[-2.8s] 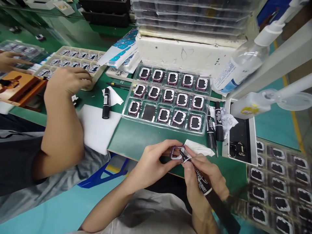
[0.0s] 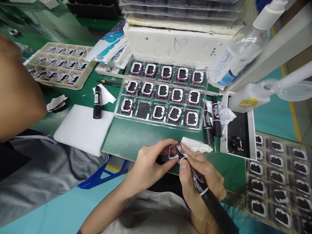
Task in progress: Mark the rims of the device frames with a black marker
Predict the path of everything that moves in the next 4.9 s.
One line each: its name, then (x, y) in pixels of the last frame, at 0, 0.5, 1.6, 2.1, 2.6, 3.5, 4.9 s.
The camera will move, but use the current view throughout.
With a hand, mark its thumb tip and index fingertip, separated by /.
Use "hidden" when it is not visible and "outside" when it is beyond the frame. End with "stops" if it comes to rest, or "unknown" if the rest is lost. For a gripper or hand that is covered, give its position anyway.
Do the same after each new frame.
black marker: (205, 192) (213, 193) hidden (209, 196) (208, 193) (205, 190) (201, 191)
purple and white device frame: (174, 151) (171, 149) hidden (139, 111) stops
purple and white device frame: (158, 112) (158, 112) (158, 112) (159, 138) (174, 150) stops
left hand: (176, 158)/(177, 144) (178, 161)/(174, 140) (162, 116)/(156, 108) (167, 144)/(164, 129) (177, 157)/(177, 141) (173, 154)/(176, 146) (174, 156)/(176, 144)
right hand: (177, 163)/(182, 159) (185, 165)/(186, 162) unknown

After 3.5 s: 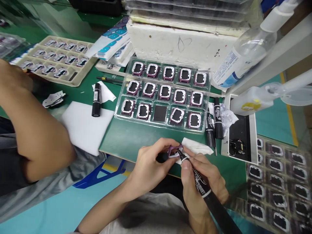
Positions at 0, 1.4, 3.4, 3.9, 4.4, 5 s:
black marker: (207, 194) (203, 195) (210, 197) (212, 200) (213, 199) (210, 193)
purple and white device frame: (175, 151) (174, 152) hidden hidden (157, 110) (157, 110)
purple and white device frame: (177, 116) (177, 116) (177, 116) (169, 112) (174, 152) (176, 153)
left hand: (174, 155)/(177, 147) (174, 157)/(177, 146) (175, 117)/(171, 110) (171, 112)/(176, 105) (178, 160)/(178, 143) (177, 158)/(180, 145)
right hand: (178, 162)/(186, 161) (176, 163)/(183, 160) (187, 165)/(187, 164) (186, 168)/(188, 165) (186, 166)/(191, 159) (182, 162)/(187, 159)

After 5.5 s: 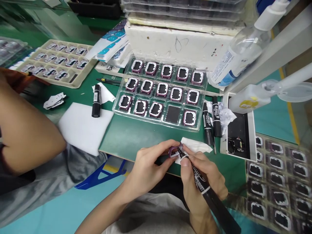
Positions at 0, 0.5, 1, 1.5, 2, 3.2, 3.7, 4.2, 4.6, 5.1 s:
black marker: (207, 191) (206, 192) (205, 191) (208, 191) (208, 190) hidden hidden (223, 203) (218, 201) (216, 196)
purple and white device frame: (174, 152) (174, 152) (174, 151) (175, 152) (175, 151) hidden (173, 114) stops
purple and white device frame: (190, 118) (190, 118) (190, 118) (190, 118) (190, 118) (190, 118) (169, 132) (172, 144) (177, 146) (181, 150)
left hand: (174, 156)/(179, 145) (174, 157)/(179, 144) (174, 157)/(180, 145) (174, 157)/(180, 144) (178, 161)/(177, 140) (189, 121)/(188, 116) (182, 137)/(177, 125) (183, 148)/(168, 136) (184, 156)/(183, 136) (180, 156)/(186, 143)

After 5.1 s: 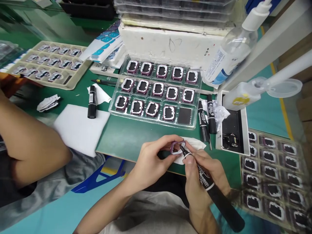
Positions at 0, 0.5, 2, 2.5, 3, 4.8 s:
black marker: (211, 190) (209, 185) (212, 192) (215, 196) (214, 194) (206, 191)
purple and white device frame: (177, 148) (177, 148) (177, 149) (176, 145) (187, 114) (185, 116)
purple and white device frame: (127, 84) (127, 84) (127, 84) (127, 84) (127, 84) (175, 149)
left hand: (177, 153)/(182, 141) (177, 153)/(182, 141) (178, 153)/(181, 140) (182, 153)/(179, 135) (188, 121)/(193, 104) (181, 156)/(180, 143)

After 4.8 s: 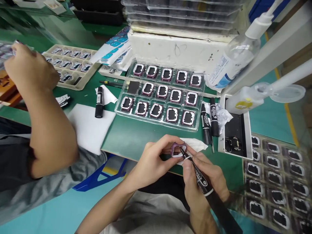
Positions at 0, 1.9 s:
right hand: (182, 163)/(190, 156) (181, 163)/(184, 158)

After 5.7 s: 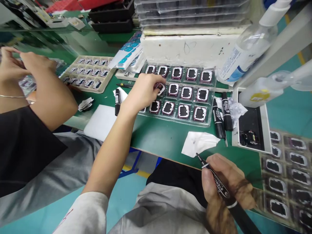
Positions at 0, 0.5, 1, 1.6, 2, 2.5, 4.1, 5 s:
black marker: hidden hidden (223, 180) (221, 178) (218, 181) (215, 183) hidden (228, 188)
purple and white device frame: (159, 88) (185, 140) (187, 143) (187, 143) (188, 144) (188, 144) (158, 87) (157, 86)
purple and white device frame: (173, 90) (173, 90) (173, 90) (173, 90) (173, 90) (173, 90) (173, 90) (182, 123)
left hand: (160, 89)/(167, 84) (189, 152)/(187, 130) (189, 151)/(191, 138) (187, 150)/(191, 139) (187, 151)/(192, 139) (188, 152)/(192, 140) (162, 86)/(162, 78) (183, 132)/(181, 114)

